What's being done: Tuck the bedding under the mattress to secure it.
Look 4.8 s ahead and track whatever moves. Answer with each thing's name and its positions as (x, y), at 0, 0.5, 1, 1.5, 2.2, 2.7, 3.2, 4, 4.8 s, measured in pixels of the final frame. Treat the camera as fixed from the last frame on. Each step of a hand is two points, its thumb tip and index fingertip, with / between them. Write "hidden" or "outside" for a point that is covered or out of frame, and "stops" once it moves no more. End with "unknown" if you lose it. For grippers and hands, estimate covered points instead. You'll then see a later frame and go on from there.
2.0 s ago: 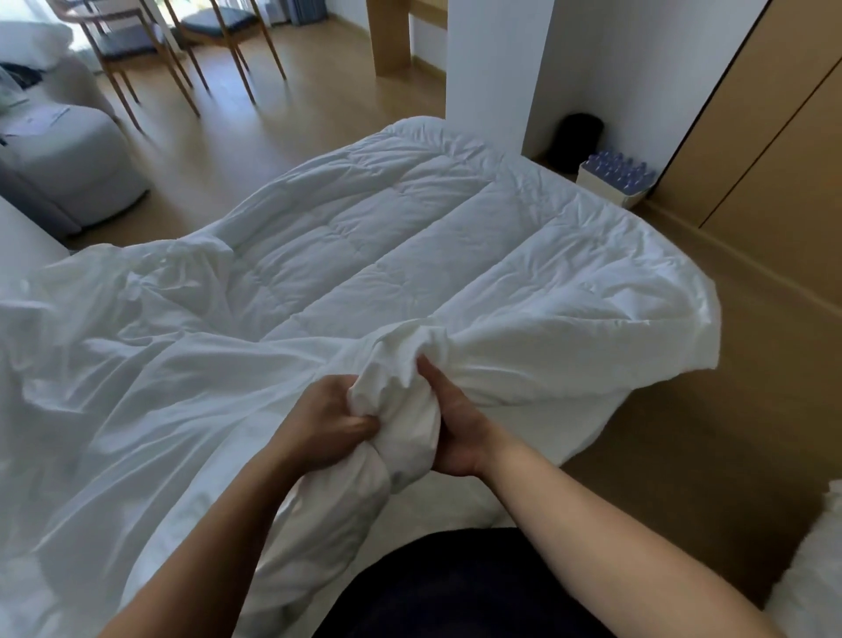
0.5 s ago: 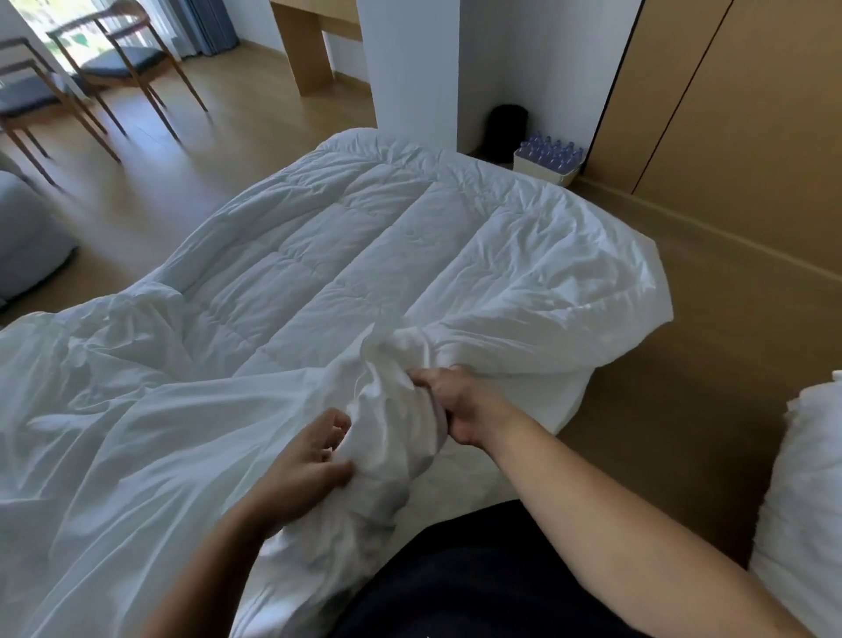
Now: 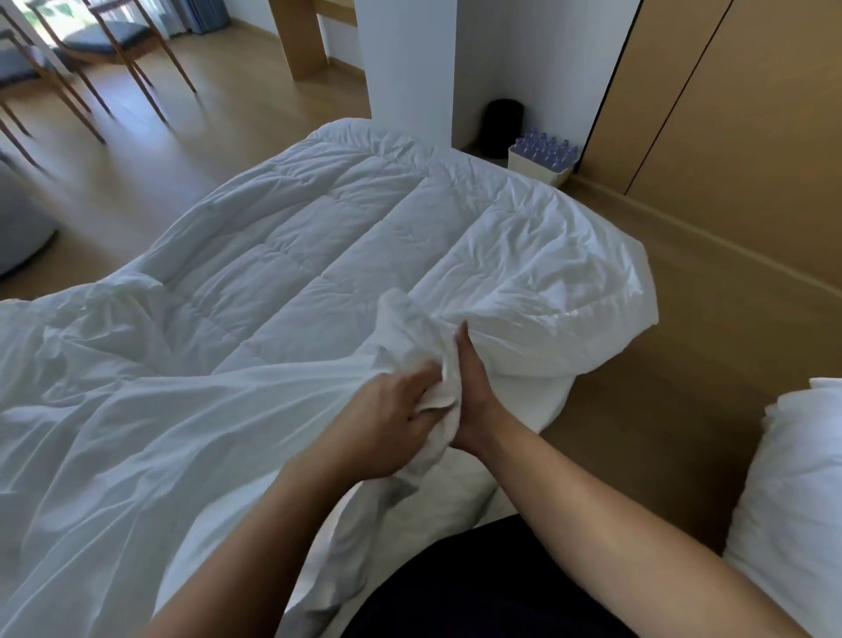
white duvet cover: (184, 441) (207, 423) (183, 429) (160, 439) (232, 408) (271, 368) (156, 489) (130, 545) (233, 537)
white quilted duvet: (388, 243) (414, 238) (407, 250) (391, 253) (424, 230) (398, 251) stops
left hand: (443, 398)/(429, 407) (383, 468)/(351, 430) (341, 420)/(342, 376) (291, 419)/(309, 391) (335, 450)/(357, 406) (375, 367)/(369, 329) (374, 460)/(288, 460) (265, 530)/(269, 528) (308, 605)/(302, 594)
right hand: (457, 323)/(395, 347) (424, 301)/(364, 341) (384, 322)/(348, 361) (418, 307)/(377, 340) (426, 286)/(428, 310) (389, 309)/(362, 295) (370, 312)/(382, 314) (416, 350)/(438, 352) (496, 474)/(450, 469)

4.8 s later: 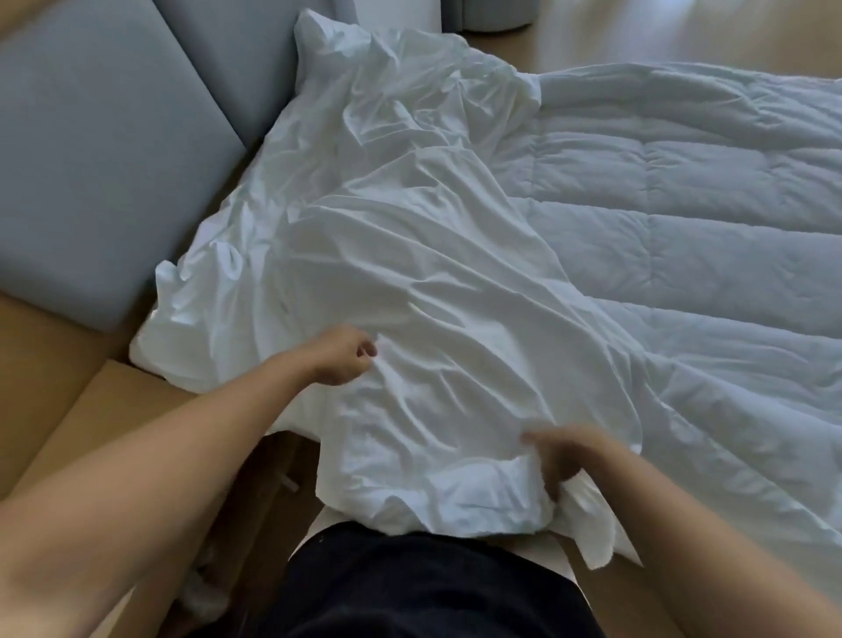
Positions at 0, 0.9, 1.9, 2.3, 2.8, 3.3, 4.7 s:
white duvet cover: (388, 276) (339, 241) (367, 206) (400, 174) (433, 198) (426, 225) (302, 222)
left hand: (370, 359)/(374, 352) (326, 284)/(314, 264) (342, 201)/(346, 203) (442, 182)/(441, 179) (396, 203)/(369, 203) (378, 237)/(353, 214) (256, 238)/(253, 237)
right hand: (554, 499)/(529, 445) (377, 254)/(392, 255) (412, 182)/(422, 195) (514, 140)/(528, 159) (427, 242)/(445, 242) (596, 251)/(619, 281) (334, 129)/(345, 130)

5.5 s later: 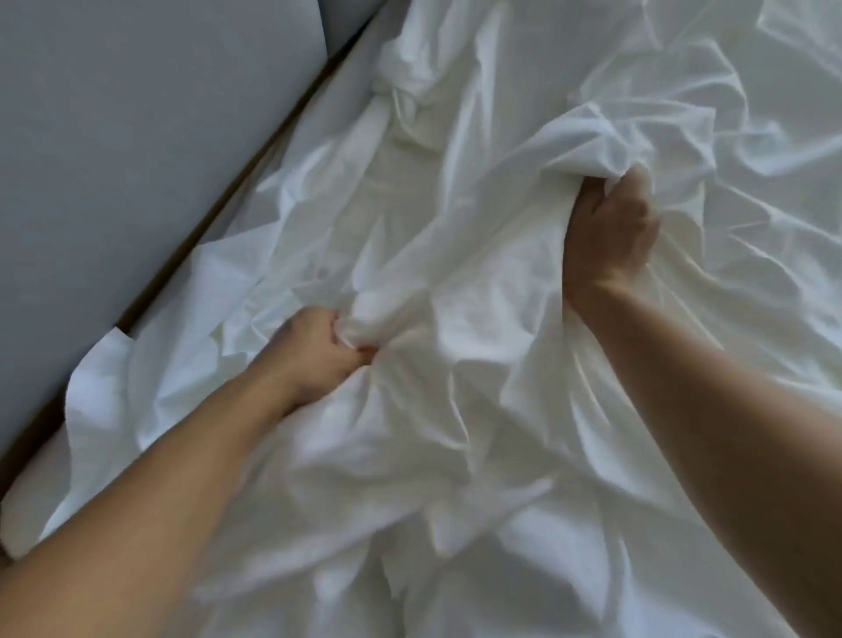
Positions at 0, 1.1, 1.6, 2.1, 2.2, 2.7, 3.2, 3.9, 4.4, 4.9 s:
white duvet cover: (480, 322) (418, 383) (445, 373) (445, 389) (448, 372) (544, 449) (537, 407) (544, 499) (519, 453) (629, 375)
left hand: (393, 359)/(366, 361) (272, 471)/(305, 410) (299, 472)/(254, 426) (305, 423)/(280, 416) (290, 415)/(283, 435) (406, 445)/(406, 471) (482, 535)/(467, 481) (315, 433)/(337, 441) (361, 447)/(353, 400) (467, 431)/(436, 460)
right hand: (616, 163)/(613, 178) (440, 295)/(465, 269) (532, 276)/(538, 277) (491, 325)/(522, 309) (447, 406)/(466, 402) (790, 439)/(734, 470) (464, 450)/(470, 458) (481, 552)/(529, 416) (645, 549)/(637, 537) (529, 402)/(545, 387)

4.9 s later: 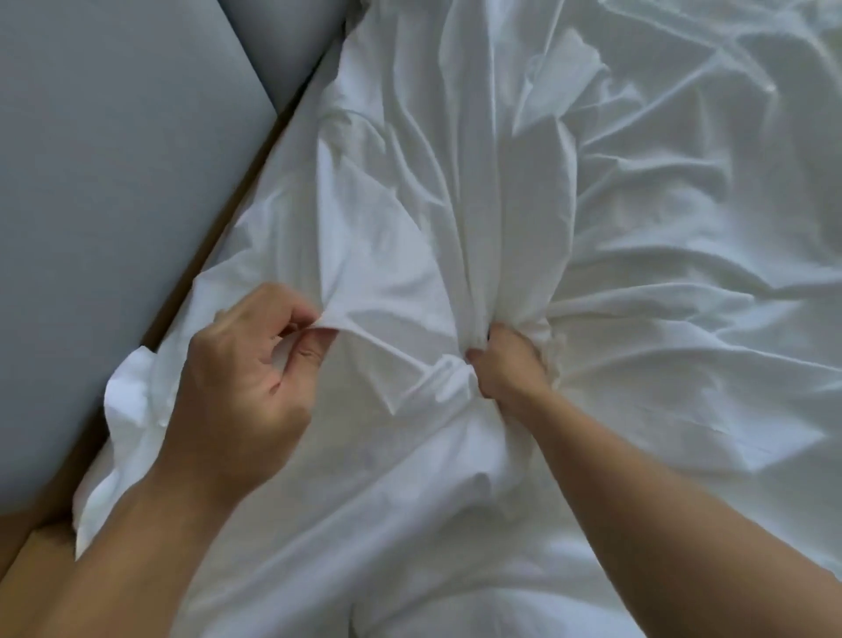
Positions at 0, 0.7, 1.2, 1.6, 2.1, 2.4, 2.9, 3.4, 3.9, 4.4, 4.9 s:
white duvet cover: (507, 296) (588, 296) (567, 326) (499, 333) (408, 342) (369, 336) (441, 443) (387, 415) (342, 431) (324, 440) (293, 584)
left hand: (323, 316)/(309, 339) (395, 253)/(383, 275) (445, 384)/(401, 291) (324, 411)/(281, 378) (214, 467)/(173, 462) (166, 516)/(154, 510) (227, 534)/(157, 530) (247, 551)/(267, 536) (56, 541)/outside (121, 560)/(121, 556) outside
right hand: (469, 349)/(486, 338) (743, 303)/(827, 279) (642, 378)/(620, 358) (635, 386)/(639, 340) (322, 391)/(360, 350) (306, 398)/(347, 345) (531, 374)/(554, 336) (253, 573)/(262, 474) (190, 534)/(211, 426) (360, 472)/(390, 473) outside

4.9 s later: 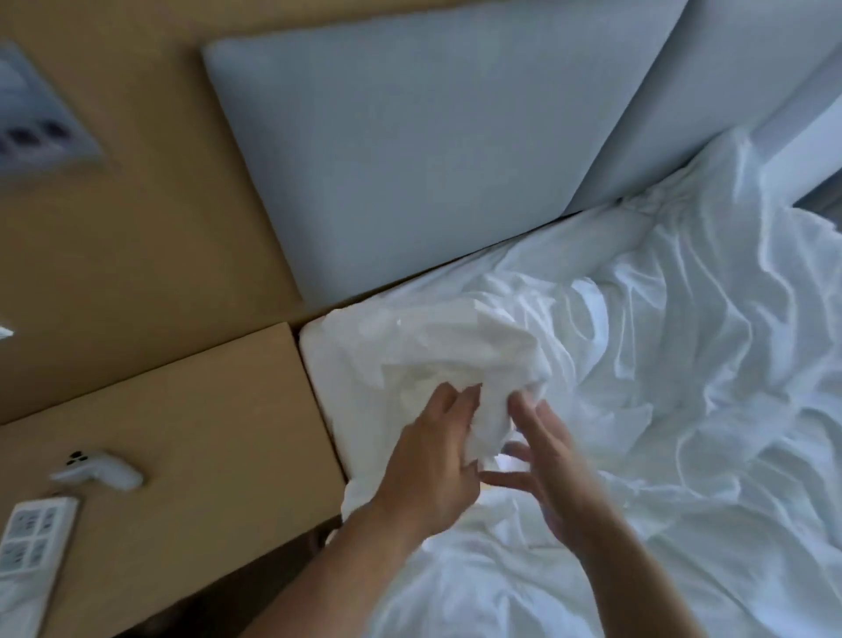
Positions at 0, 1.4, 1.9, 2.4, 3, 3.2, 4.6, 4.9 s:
white duvet cover: (645, 381) outside outside outside outside outside outside outside
left hand: (480, 450)/(496, 390) (725, 378)/(775, 318) (769, 475)/outside (792, 559)/(765, 507) (791, 432)/(763, 417) (685, 360)/(700, 349) (633, 390)/(640, 360) (679, 437)/(683, 391)
right hand: (506, 393)/(486, 392) outside/(821, 461) outside/(822, 513) (751, 474)/(742, 471) (723, 378)/(690, 388) (774, 302)/(706, 378) outside (794, 342)/(782, 416)

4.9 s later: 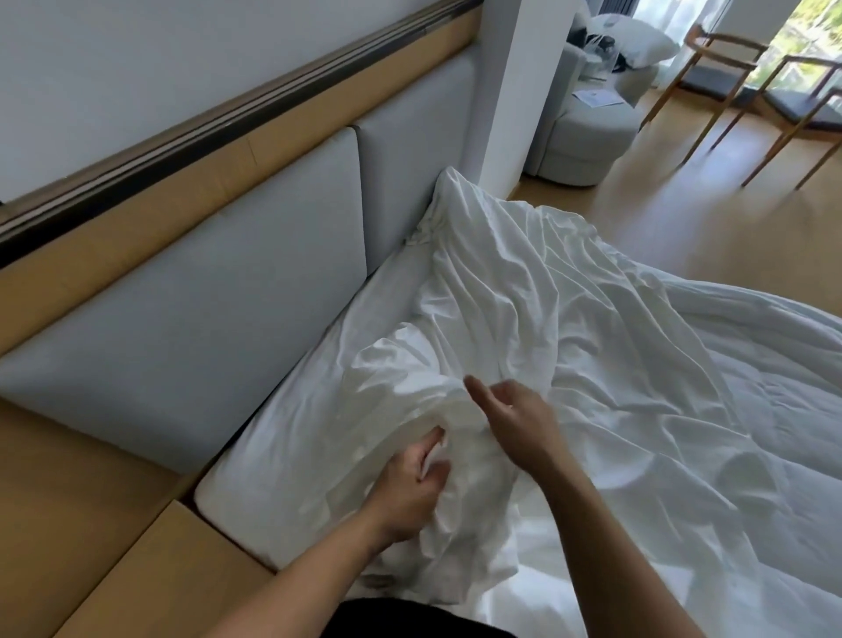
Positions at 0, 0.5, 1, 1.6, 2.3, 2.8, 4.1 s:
white duvet cover: (539, 375) (545, 393) (578, 407) (591, 398) (585, 402) (561, 404) (517, 417)
left hand: (447, 457)/(448, 420) (435, 435)/(434, 415) (443, 425)/(438, 401) (442, 486)/(445, 486) (367, 454)/(380, 454) (392, 456)/(406, 458) (382, 504)/(364, 439)
right hand: (466, 382)/(488, 413) (488, 436)/(504, 460) (444, 458)/(436, 460) (435, 412)/(440, 424) (425, 416)/(433, 444) (406, 457)/(423, 482) (628, 285)/(642, 307)

